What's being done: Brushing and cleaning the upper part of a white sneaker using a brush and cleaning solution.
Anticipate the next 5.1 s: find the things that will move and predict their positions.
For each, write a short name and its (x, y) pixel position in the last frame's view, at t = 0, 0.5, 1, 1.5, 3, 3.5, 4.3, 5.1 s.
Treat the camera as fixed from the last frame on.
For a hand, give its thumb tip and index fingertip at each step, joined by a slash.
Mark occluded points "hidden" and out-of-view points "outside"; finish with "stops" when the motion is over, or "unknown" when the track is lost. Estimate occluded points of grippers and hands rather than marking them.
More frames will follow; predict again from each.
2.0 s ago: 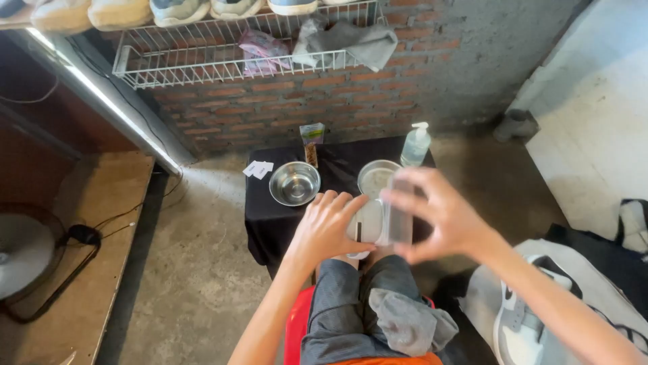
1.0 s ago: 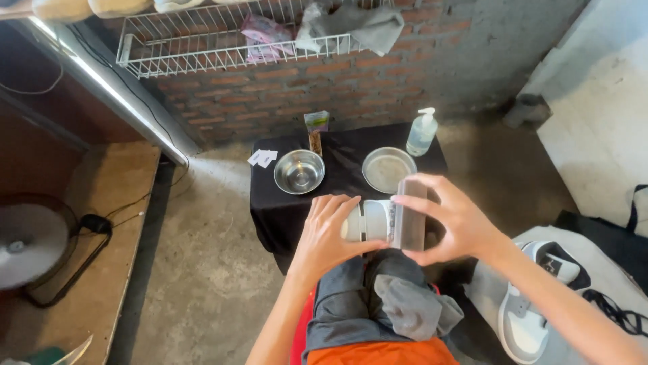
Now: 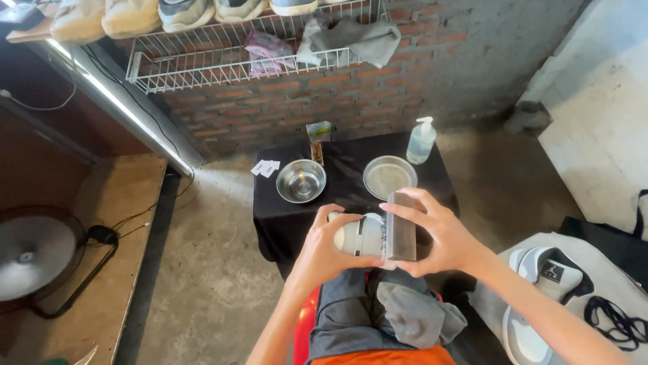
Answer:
white and grey high-top sneaker: (359, 235) (356, 231) (358, 223) (357, 227) (348, 243) (352, 236) stops
rectangular scrub brush: (399, 228) (403, 234) (398, 220) (401, 241) (388, 266) (384, 275) (389, 288) (386, 287)
left hand: (381, 269)/(361, 219) (373, 256)/(348, 216) (371, 238)/(353, 203) (375, 241)/(353, 209) (349, 241)/(336, 220) (365, 237)/(344, 209) (364, 239)/(336, 208) (367, 250)/(337, 212)
right hand: (397, 269)/(385, 209) (397, 276)/(392, 215) (392, 260)/(382, 203) (395, 279)/(385, 225) (382, 297)/(385, 245) (381, 307)/(365, 254) (392, 322)/(372, 286) (390, 322)/(367, 277)

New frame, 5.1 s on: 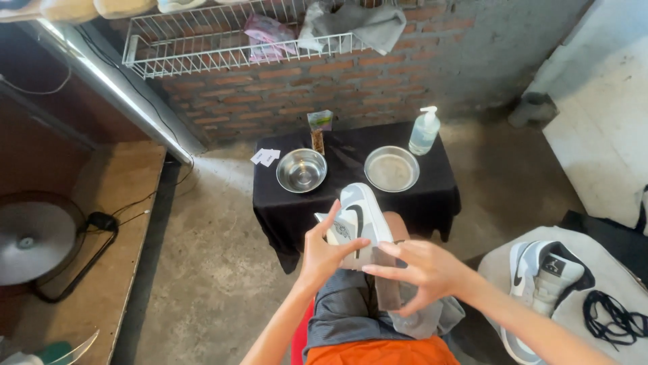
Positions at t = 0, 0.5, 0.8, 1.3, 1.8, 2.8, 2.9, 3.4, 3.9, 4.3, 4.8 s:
rectangular scrub brush: (388, 278) (385, 280) (384, 280) (387, 251) (393, 242) (379, 268) (381, 222) (379, 250) (374, 264) (371, 252) (376, 237)
left hand: (368, 241)/(338, 202) (366, 237)/(335, 198) (368, 238)/(338, 200) (366, 236)/(337, 198) (371, 246)/(339, 205) (362, 260)/(342, 213) (359, 254)/(339, 214) (351, 255)/(325, 208) (361, 225)/(360, 196) (354, 227)/(358, 208) (355, 226)/(357, 207)
right hand: (391, 312)/(368, 268) (389, 315)/(367, 270) (388, 311)/(366, 273) (381, 282)/(375, 231) (386, 274)/(382, 217) (377, 297)/(354, 250) (375, 250)/(371, 202) (369, 275)/(370, 224) (371, 292)/(361, 241) (371, 281)/(354, 234) (371, 265)/(359, 218)

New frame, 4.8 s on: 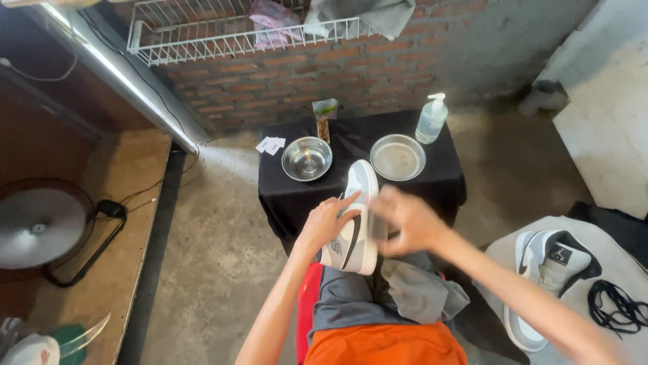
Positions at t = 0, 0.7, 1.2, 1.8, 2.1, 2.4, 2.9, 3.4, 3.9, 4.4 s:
rectangular scrub brush: (379, 223) (377, 235) (385, 210) (384, 218) (380, 228) (378, 233) (381, 197) (378, 229) (375, 243) (381, 240)
left hand: (358, 212)/(360, 193) (353, 212)/(350, 192) (365, 218)/(346, 189) (367, 227)/(354, 188) (369, 241)/(358, 189) (369, 243)/(358, 191) (365, 236)/(355, 194) (363, 236)/(357, 196) (361, 235)/(353, 195) (363, 227)/(355, 190)
right hand: (373, 251)/(362, 204) (373, 263)/(362, 215) (381, 237)/(374, 186) (377, 246)/(363, 198) (379, 256)/(361, 211) (378, 260)/(357, 218) (375, 224)/(369, 177) (382, 256)/(361, 215) (371, 268)/(361, 221) (376, 261)/(370, 218)

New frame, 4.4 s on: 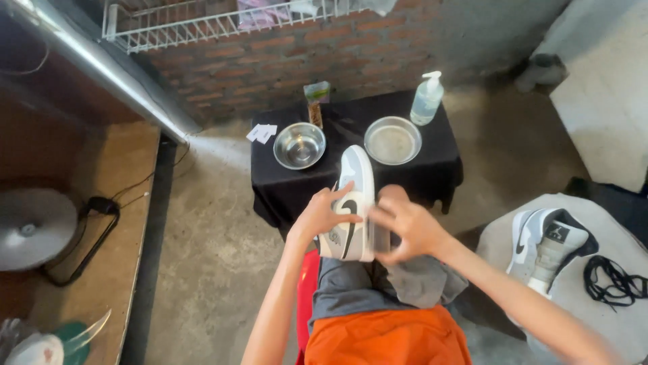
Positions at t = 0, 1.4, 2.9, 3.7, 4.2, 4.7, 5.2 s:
rectangular scrub brush: (380, 232) (374, 266) (375, 226) (372, 215) (375, 169) (371, 173) (369, 181)
right hand: (374, 254)/(368, 210) (373, 288)/(357, 244) (371, 254)/(362, 203) (376, 246)/(355, 203) (372, 191)/(358, 149) (369, 196)/(352, 159) (369, 209)/(352, 171)

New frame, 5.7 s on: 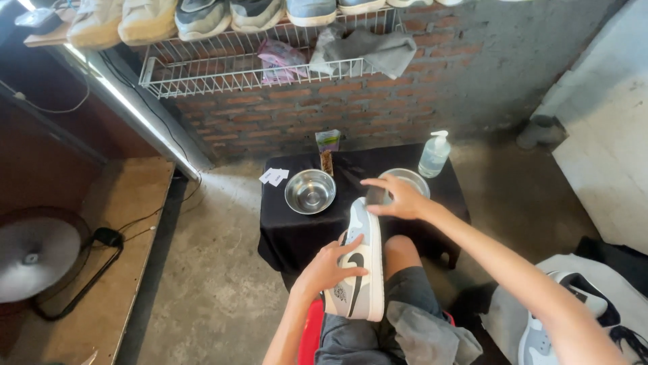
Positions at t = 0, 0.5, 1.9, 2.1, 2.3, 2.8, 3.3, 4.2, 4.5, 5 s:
rectangular scrub brush: (377, 196) (370, 189) (374, 225) (374, 223) (375, 256) (379, 230) (377, 284) (375, 325) (372, 324) (380, 292)
right hand: (368, 212)/(363, 183) (360, 201)/(361, 180) (370, 251)/(360, 214) (374, 252)/(359, 215) (375, 287)/(356, 248) (371, 257)/(366, 219) (373, 311)/(359, 267) (374, 341)/(356, 328) (377, 334)/(360, 319) (371, 321)/(368, 276)

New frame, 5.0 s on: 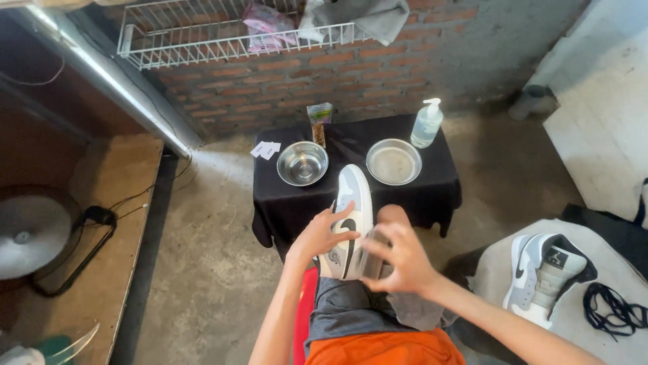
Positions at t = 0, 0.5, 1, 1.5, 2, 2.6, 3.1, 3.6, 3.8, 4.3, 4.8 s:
rectangular scrub brush: (372, 257) (374, 244) (374, 186) (371, 204) (364, 163) (364, 164) (375, 200) (380, 275) (380, 219) (372, 283) (375, 275)
right hand: (363, 283)/(360, 241) (372, 275)/(357, 237) (368, 210)/(360, 174) (368, 234)/(353, 197) (356, 180)/(349, 156) (356, 183)/(353, 156) (367, 227)/(357, 188) (382, 303)/(358, 264) (371, 248)/(365, 205) (371, 309)/(347, 271) (378, 301)/(359, 271)

